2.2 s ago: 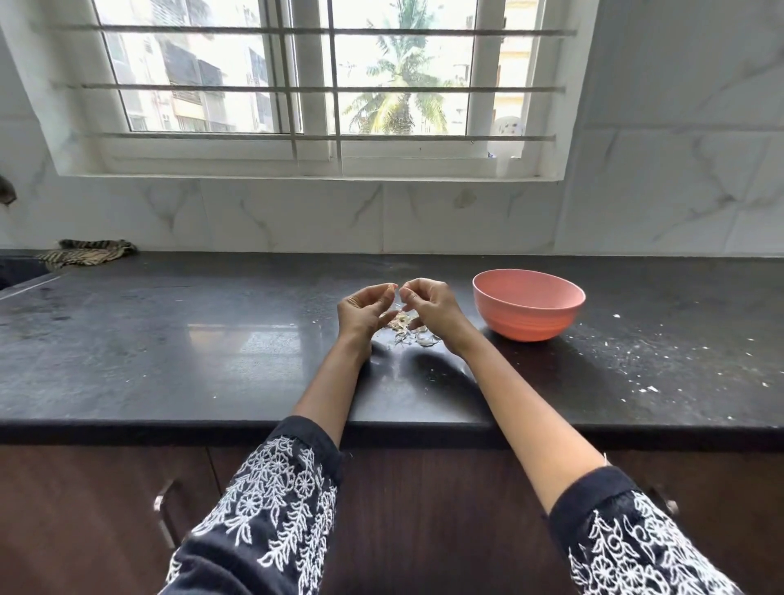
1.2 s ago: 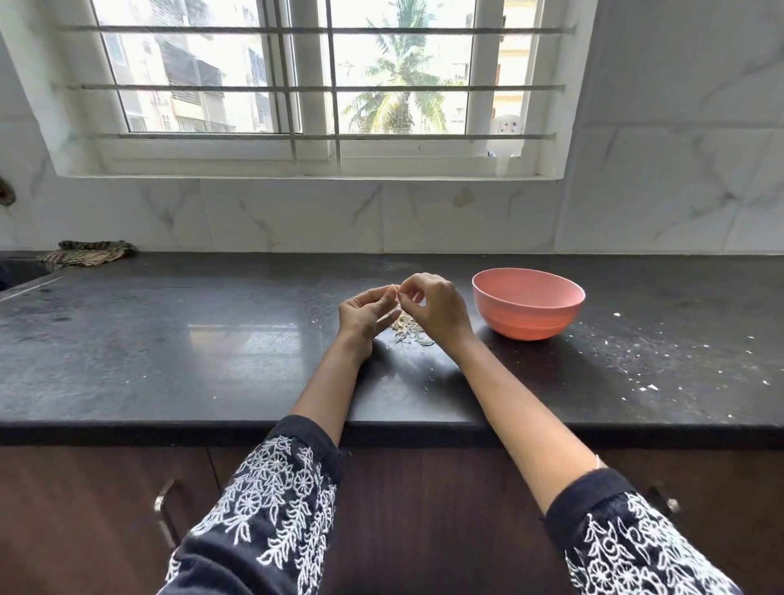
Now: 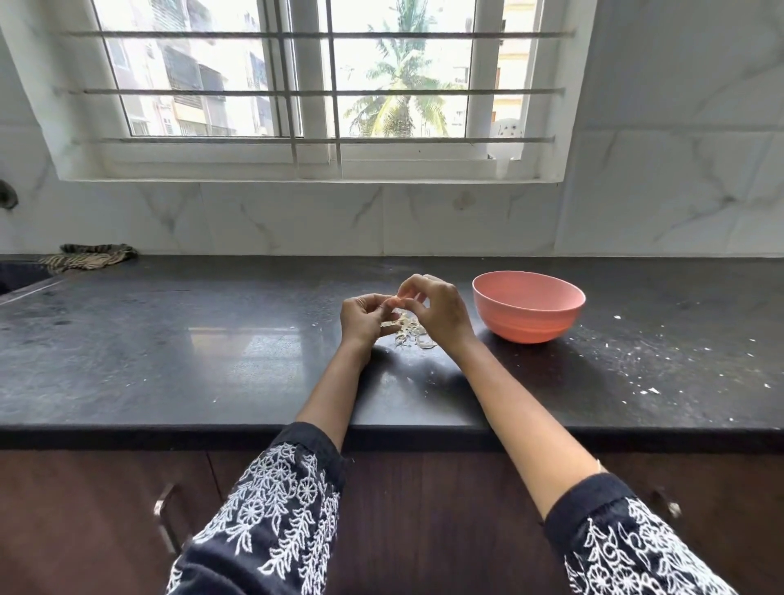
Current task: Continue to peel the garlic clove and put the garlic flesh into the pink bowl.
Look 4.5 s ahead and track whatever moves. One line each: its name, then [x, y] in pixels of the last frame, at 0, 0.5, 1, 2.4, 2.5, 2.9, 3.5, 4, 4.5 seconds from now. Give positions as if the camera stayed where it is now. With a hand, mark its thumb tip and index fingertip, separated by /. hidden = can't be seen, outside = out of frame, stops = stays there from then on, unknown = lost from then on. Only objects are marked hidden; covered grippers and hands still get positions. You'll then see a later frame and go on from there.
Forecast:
left hand: [396, 300]/[399, 304] [397, 303]/[399, 304] [398, 298]/[400, 301] [405, 294]/[404, 298] [400, 291]/[402, 293] [388, 286]/[383, 280] [395, 292]/[397, 291] stops
right hand: [397, 301]/[401, 301] [407, 305]/[401, 304] [407, 299]/[400, 299] [397, 293]/[400, 293] [399, 289]/[403, 289] [392, 299]/[395, 295] [393, 299]/[400, 283] [393, 297]/[399, 296] [394, 300]/[397, 298]

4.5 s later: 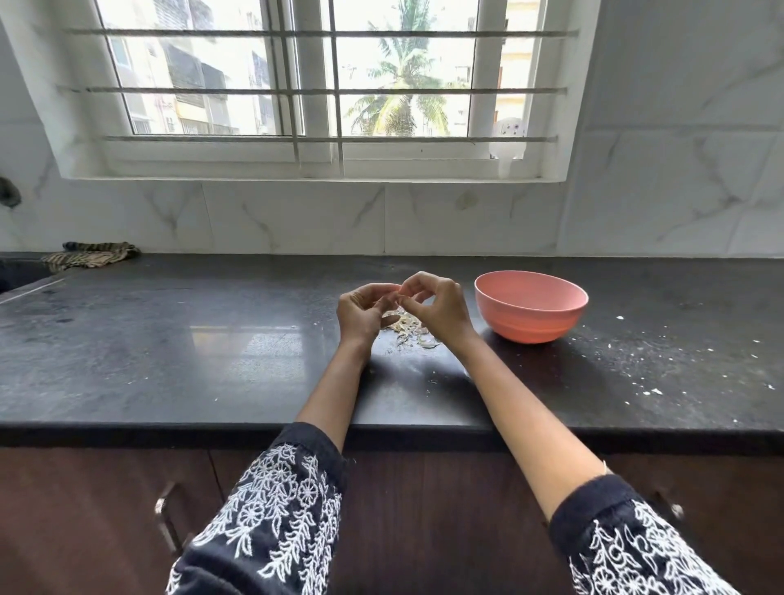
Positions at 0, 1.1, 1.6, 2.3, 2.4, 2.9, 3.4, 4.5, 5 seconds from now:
right hand: [396, 299]/[399, 297] [395, 297]/[399, 276] [412, 283]/[404, 278] [394, 299]/[401, 290] [394, 299]/[393, 283] [399, 295]/[398, 290] [411, 295]/[400, 284] [407, 293]/[403, 288] [403, 298]/[396, 299]

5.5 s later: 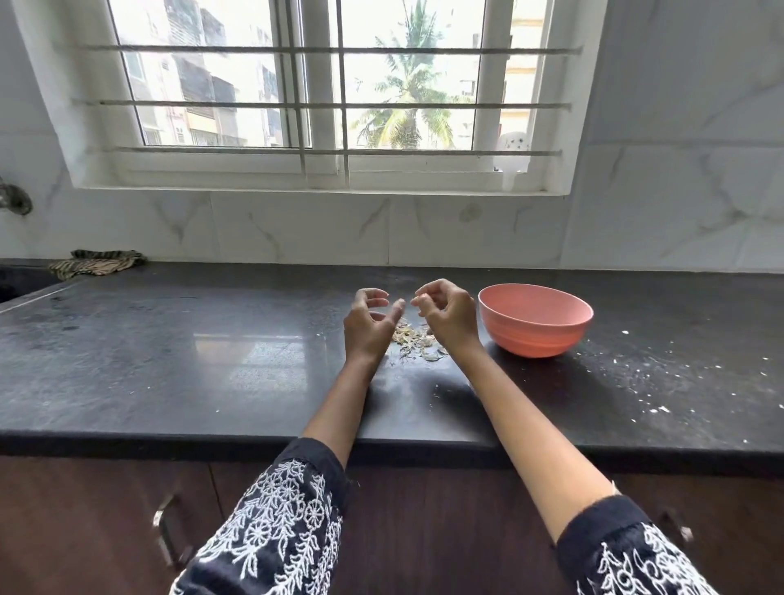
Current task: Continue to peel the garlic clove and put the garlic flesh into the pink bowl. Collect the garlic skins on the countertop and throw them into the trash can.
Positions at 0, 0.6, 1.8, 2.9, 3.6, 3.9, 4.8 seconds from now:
left hand: [399, 301]/[389, 301] [376, 295]/[392, 306] [393, 307]/[387, 302] [358, 317]/[373, 294] [490, 320]/[490, 288] [490, 324]/[476, 287] [379, 331]/[379, 325]
right hand: [420, 298]/[418, 297] [425, 299]/[415, 294] [421, 301]/[411, 299] [428, 284]/[428, 289] [561, 311]/[540, 304] [543, 310]/[531, 312] [410, 313]/[401, 313]

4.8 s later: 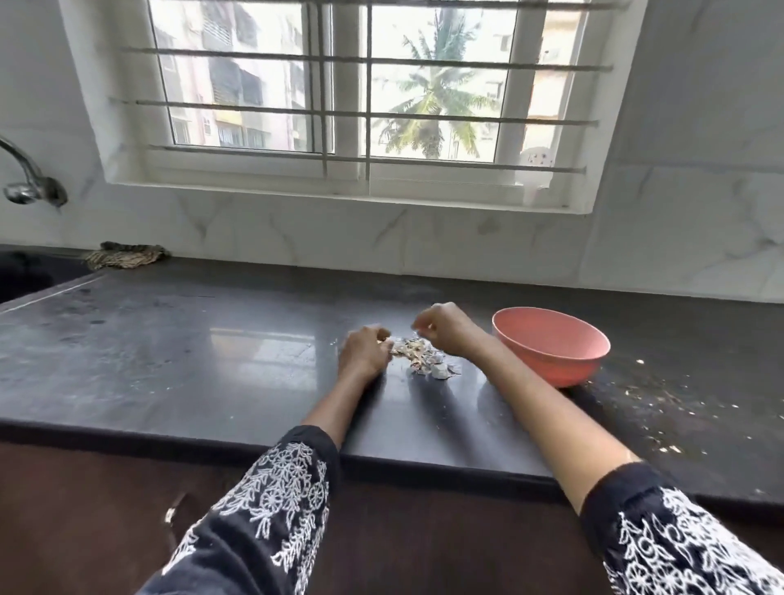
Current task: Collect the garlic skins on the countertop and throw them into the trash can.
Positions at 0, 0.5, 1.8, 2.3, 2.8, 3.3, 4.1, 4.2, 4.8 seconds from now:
left hand: [390, 344]/[390, 338] [395, 345]/[403, 340] [390, 333]/[405, 325] [412, 337]/[402, 327] [395, 340]/[411, 338] [398, 328]/[412, 332] [365, 297]/[372, 306] [365, 296]/[373, 305] [383, 298]/[395, 306]
right hand: [421, 329]/[413, 328] [435, 335]/[424, 335] [449, 323]/[434, 316] [418, 341]/[431, 331] [435, 342]/[422, 336] [433, 325]/[424, 323] [423, 315]/[410, 326] [414, 318]/[400, 330] [436, 323]/[420, 338]

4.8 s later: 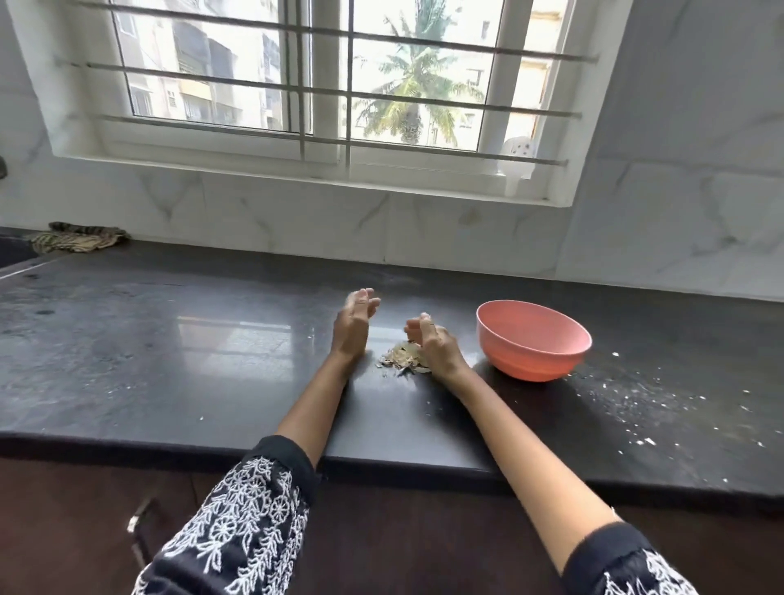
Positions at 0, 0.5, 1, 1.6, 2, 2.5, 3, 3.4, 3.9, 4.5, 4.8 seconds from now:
pile of garlic skins: [405, 358] [409, 366] [411, 370] [410, 369] [409, 370] [418, 375] [409, 382] [412, 395] [416, 404] stops
left hand: [367, 289]/[378, 297] [362, 288]/[365, 293] [371, 291]/[379, 305] [397, 314]/[392, 321] [373, 308]/[376, 308] [385, 309]/[387, 305] [367, 321]/[368, 315] [382, 327]/[390, 327] [354, 337]/[363, 334] [374, 332]/[387, 336] [385, 340]/[391, 341]
right hand: [421, 316]/[404, 331] [428, 306]/[407, 319] [425, 312]/[401, 329] [429, 317]/[407, 332] [413, 322]/[402, 324] [444, 321]/[429, 330] [412, 333]/[398, 337] [456, 333]/[428, 346] [430, 343]/[411, 345] [435, 338]/[410, 344] [441, 340]/[429, 331]

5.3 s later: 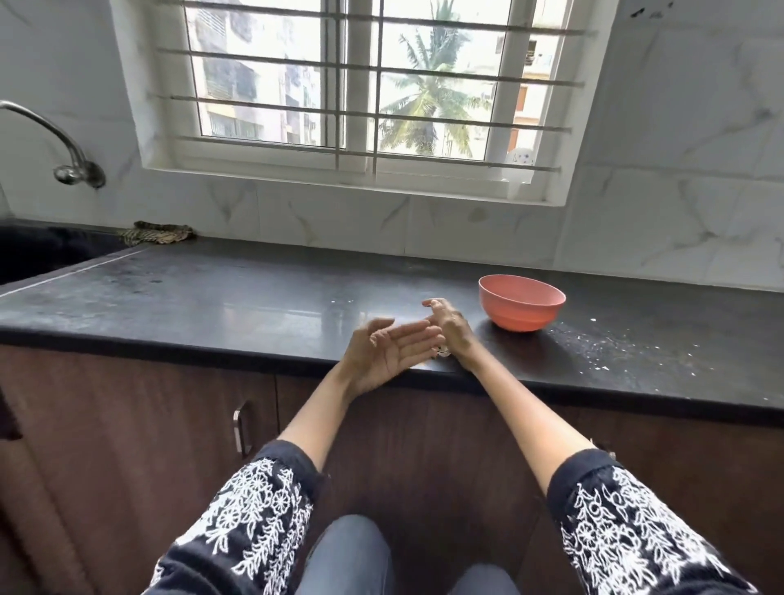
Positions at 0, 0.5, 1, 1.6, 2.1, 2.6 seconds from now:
pile of garlic skins: [441, 350] [424, 350] [419, 369] [421, 390] stops
left hand: [401, 322]/[433, 328] [437, 408]/[470, 414] [417, 384]/[457, 415] [418, 384]/[457, 405] [417, 381]/[455, 404] [413, 385]/[450, 408]
right hand: [432, 304]/[422, 305] [425, 312]/[408, 313] [421, 323]/[402, 324] [426, 312]/[403, 313] [424, 315]/[399, 320] [428, 323]/[401, 329]

